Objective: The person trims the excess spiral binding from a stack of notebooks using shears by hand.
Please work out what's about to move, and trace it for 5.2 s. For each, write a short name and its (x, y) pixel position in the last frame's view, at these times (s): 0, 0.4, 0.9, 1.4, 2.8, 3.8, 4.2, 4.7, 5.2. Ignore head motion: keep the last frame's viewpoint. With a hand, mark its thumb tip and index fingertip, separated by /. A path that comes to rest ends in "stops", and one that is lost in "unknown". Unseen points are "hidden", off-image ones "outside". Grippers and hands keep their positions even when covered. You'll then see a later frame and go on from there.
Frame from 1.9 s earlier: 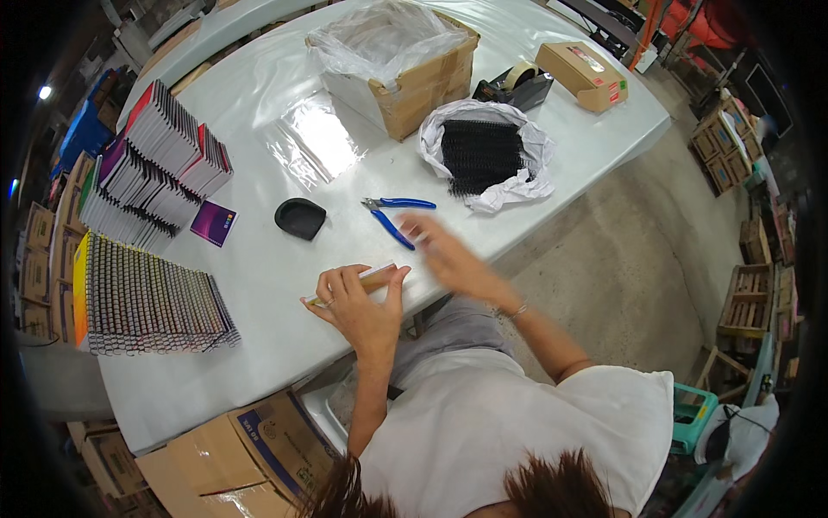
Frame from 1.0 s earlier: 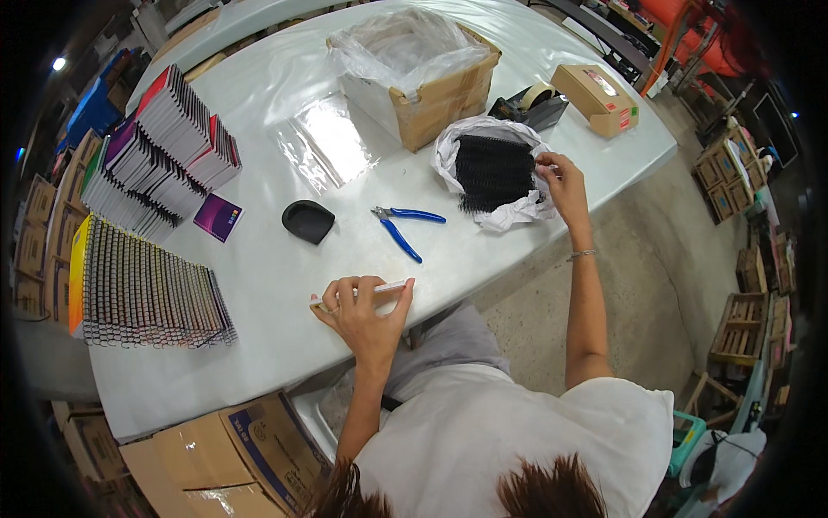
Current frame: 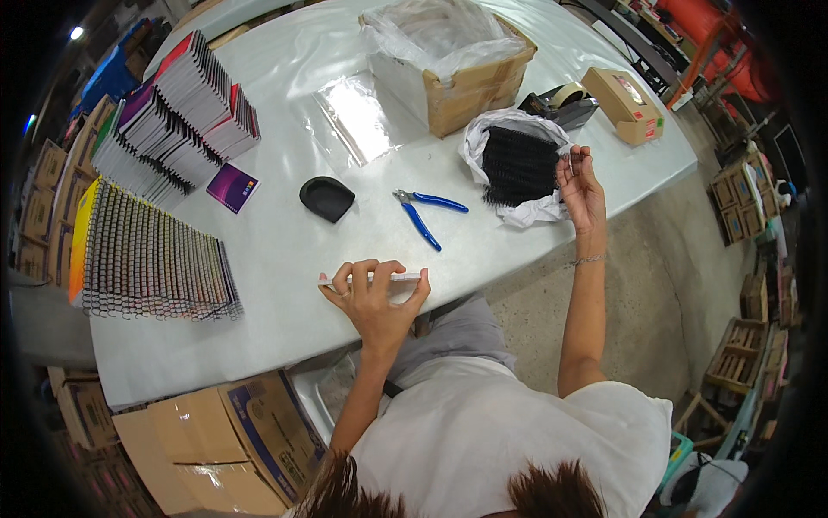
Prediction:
yellow-orange notebook: (373, 281) (373, 272) (375, 271) (378, 269) (370, 272) (373, 277) (363, 275) (330, 294) (331, 291)
black spiral coil: (572, 163) (456, 246) (446, 250) (464, 248) (444, 254) (445, 251) (421, 262) (404, 302) (412, 304)
black rounded rubber pad: (326, 198) (326, 198) (326, 198) (326, 198) (326, 198) (326, 198) (326, 198) (342, 211) (375, 231)
left hand: (417, 276)/(402, 275) (419, 268)/(398, 261) (424, 271)/(398, 262) (409, 265)/(391, 256) (410, 264)/(397, 254) (395, 272)/(364, 244) (381, 276)/(344, 266) (340, 303)/(303, 284) (362, 304)/(290, 258)
right hand: (590, 159)/(583, 147) (439, 253)/(437, 236) (434, 262)/(427, 248) (423, 266)/(420, 250) (415, 266)/(410, 253) (400, 275)/(404, 254) (391, 250)/(389, 238) (354, 235)/(323, 194) (366, 258)/(358, 218)

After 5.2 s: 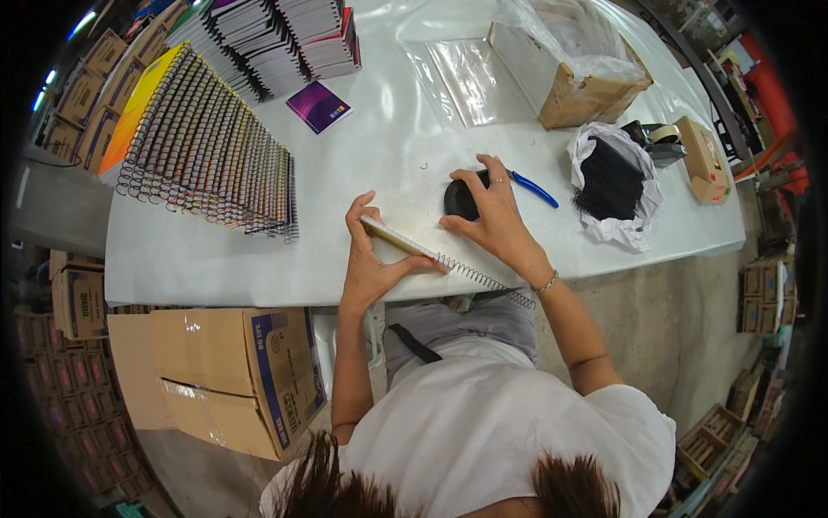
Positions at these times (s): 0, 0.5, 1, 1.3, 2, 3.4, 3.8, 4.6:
yellow-orange notebook: (404, 243) (402, 241) (405, 240) (408, 239) (418, 245) (417, 247) (420, 247) (426, 247)
black spiral coil: (483, 280) (461, 272) (467, 267) (484, 272) (483, 278) (468, 287) (462, 279) (450, 262)
black rounded rubber pad: (466, 197) (459, 241) (447, 237) (446, 240) (459, 244) (448, 266) (458, 248) (438, 233)
left hand: (431, 265)/(369, 196) (432, 264)/(364, 192) (435, 262)/(367, 188) (433, 260)/(369, 188) (446, 269)/(386, 193) (442, 267)/(389, 193) unknown
right hand: (448, 221)/(453, 178) (469, 267)/(441, 223) (464, 231)/(442, 213) (455, 233)/(434, 219) (469, 261)/(451, 221) (470, 281)/(433, 240) (466, 251)/(437, 223) (446, 246)/(429, 214)

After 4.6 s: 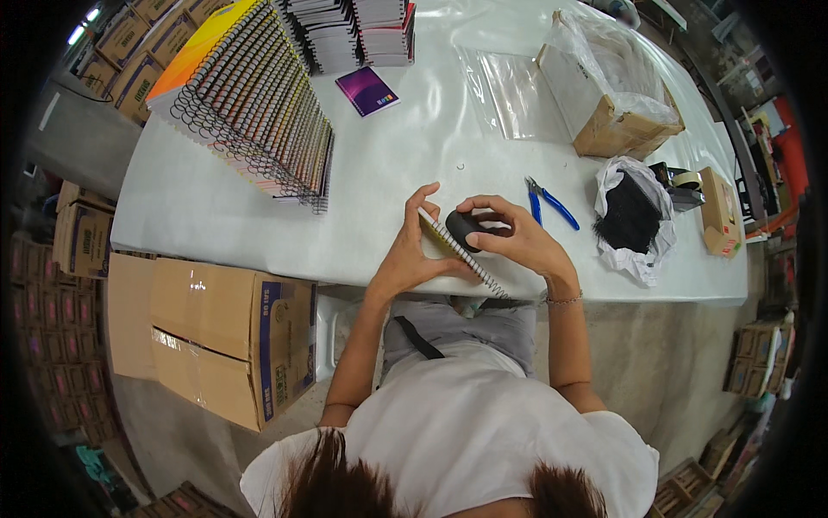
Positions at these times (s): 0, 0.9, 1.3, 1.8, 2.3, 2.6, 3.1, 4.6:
yellow-orange notebook: (450, 243) (455, 245) (459, 242) (463, 216) (464, 217) (467, 218) (466, 220) (222, 39)
black spiral coil: (471, 262) (472, 259) (472, 244) (467, 198) (471, 206) (474, 207) (471, 204) (192, 34)
black rounded rubber pad: (467, 231) (471, 217) (465, 201) (463, 160) stops
blue-handled shears: (543, 199) (543, 199) (543, 199) (551, 208) (454, 253) (439, 256) (455, 287) (552, 215)
left hand: (466, 273)/(432, 186) (470, 274)/(436, 185) (471, 258)/(436, 190) (426, 212)/(425, 206) (435, 220)/(436, 208) (425, 227)/(438, 208) (429, 236)/(437, 217) (146, 61)/(151, 68)
right hand: (474, 243)/(461, 212) (484, 214)/(465, 192) (472, 212)/(471, 178) (538, 230)/(565, 199) (447, 287)/(463, 233) (436, 285)/(447, 234) (458, 282)/(442, 256) (549, 227)/(556, 200)

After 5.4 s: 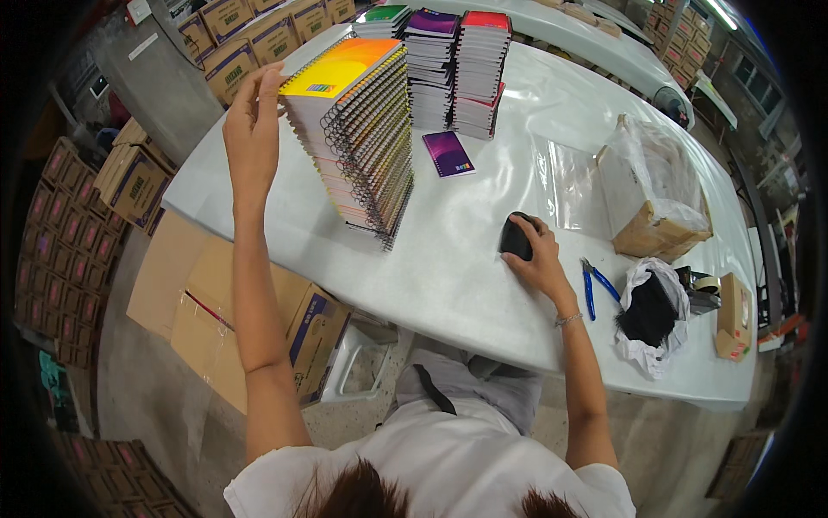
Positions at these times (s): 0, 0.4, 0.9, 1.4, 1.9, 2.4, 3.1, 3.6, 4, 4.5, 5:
yellow-orange notebook: (342, 67) (353, 72) (353, 72) (345, 72) (389, 75) (465, 77) (466, 78) (466, 78) (466, 78) (448, 77) (447, 77)
black spiral coil: (314, 61) (320, 66) (320, 66) (315, 68) (359, 61) (448, 55) (446, 58) (446, 58) (446, 58) (424, 57) (426, 57)
black rounded rubber pad: (516, 238) (562, 223) stops
blue-handled shears: (594, 282) (594, 282) (594, 282) (594, 282) (594, 282) (594, 282) (590, 276) (601, 269) (560, 248) (524, 205) (525, 203)
tall stack of yellow spiral notebooks: (358, 148) (358, 148) (364, 151) (359, 150) (401, 163) (463, 164) (463, 167) (463, 167) (463, 167) (447, 163) (447, 164)
left hand: (272, 73)/(281, 69) (305, 177)/(301, 164) (362, 241)/(355, 224) (365, 237)/(355, 222) (382, 241)/(384, 222) (421, 227)/(431, 205) (422, 238)/(421, 213) (422, 245)/(417, 209) (428, 248)/(420, 211) (423, 244)/(419, 219) (423, 243)/(423, 216)
right hand: (506, 258)/(514, 219) (509, 215)/(517, 189) (417, 202)/(416, 180) (414, 203)/(415, 182) (445, 222)/(450, 200) (499, 235)/(505, 213) (584, 286)/(599, 266) (621, 256)/(586, 247) (556, 243)/(539, 229) (494, 222)/(508, 205) (497, 219)/(508, 202)

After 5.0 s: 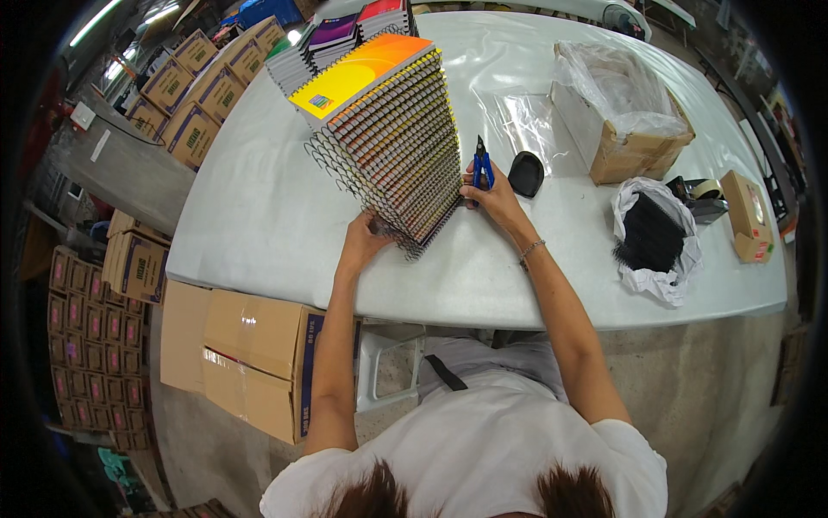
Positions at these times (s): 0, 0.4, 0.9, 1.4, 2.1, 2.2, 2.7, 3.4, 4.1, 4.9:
blue-handled shears: (481, 166) (483, 166) (481, 169) (486, 128) (414, 134) (410, 134) (394, 140) (391, 137) (393, 134) (405, 142)
left hand: (398, 236)/(391, 210) (398, 238)/(391, 209) (400, 238)/(392, 204) (302, 180)/(311, 162) (346, 146)/(331, 128) (343, 143)/(330, 129) (341, 142)/(331, 129) (342, 146)/(330, 132) (340, 149)/(330, 134) (316, 146)/(315, 122)
right hand: (459, 190)/(467, 170) (459, 188)/(467, 176) (460, 189)/(465, 181) (458, 151)/(491, 114) (422, 162)/(421, 107) (416, 164)/(417, 107) (400, 169)/(405, 115) (397, 158)/(404, 110) (396, 155)/(409, 118) (409, 169)/(416, 114)

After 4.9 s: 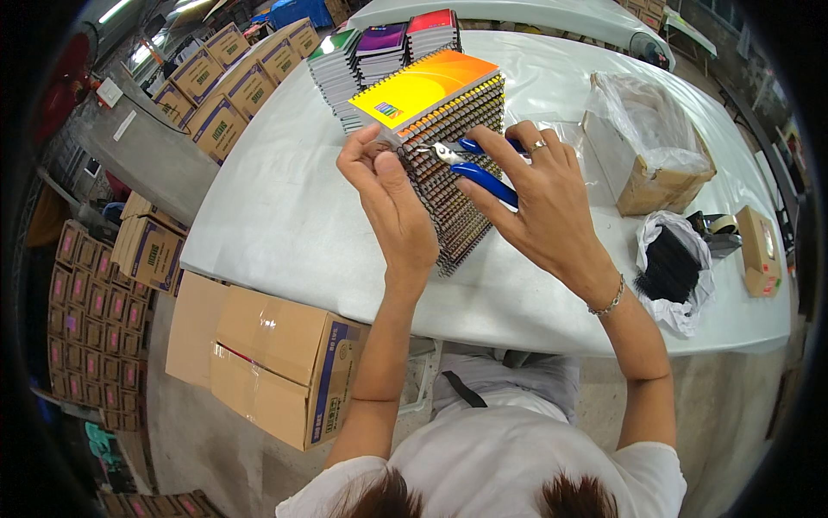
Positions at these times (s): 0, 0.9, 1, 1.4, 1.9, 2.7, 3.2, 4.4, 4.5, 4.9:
blue-handled shears: (467, 162) (471, 170) (466, 170) (461, 179) (465, 175) (473, 185) (464, 192) (467, 199) (464, 198) (476, 206)
left hand: (379, 154)/(375, 129) (377, 159)/(380, 146) (378, 160)/(378, 147) (402, 167)/(397, 161) (397, 173)/(388, 155) (378, 173)/(386, 160) (408, 179)/(405, 174) (412, 196)/(406, 182) (414, 196)/(408, 184) (398, 195)/(400, 183)
right hand: (467, 189)/(479, 136) (466, 195)/(480, 151) (462, 195)/(476, 151) (452, 199)/(471, 173) (462, 200)/(476, 153) (466, 207)/(482, 166) (456, 214)/(471, 182) (460, 221)/(475, 179) (459, 219)/(472, 180) (466, 225)/(483, 193)

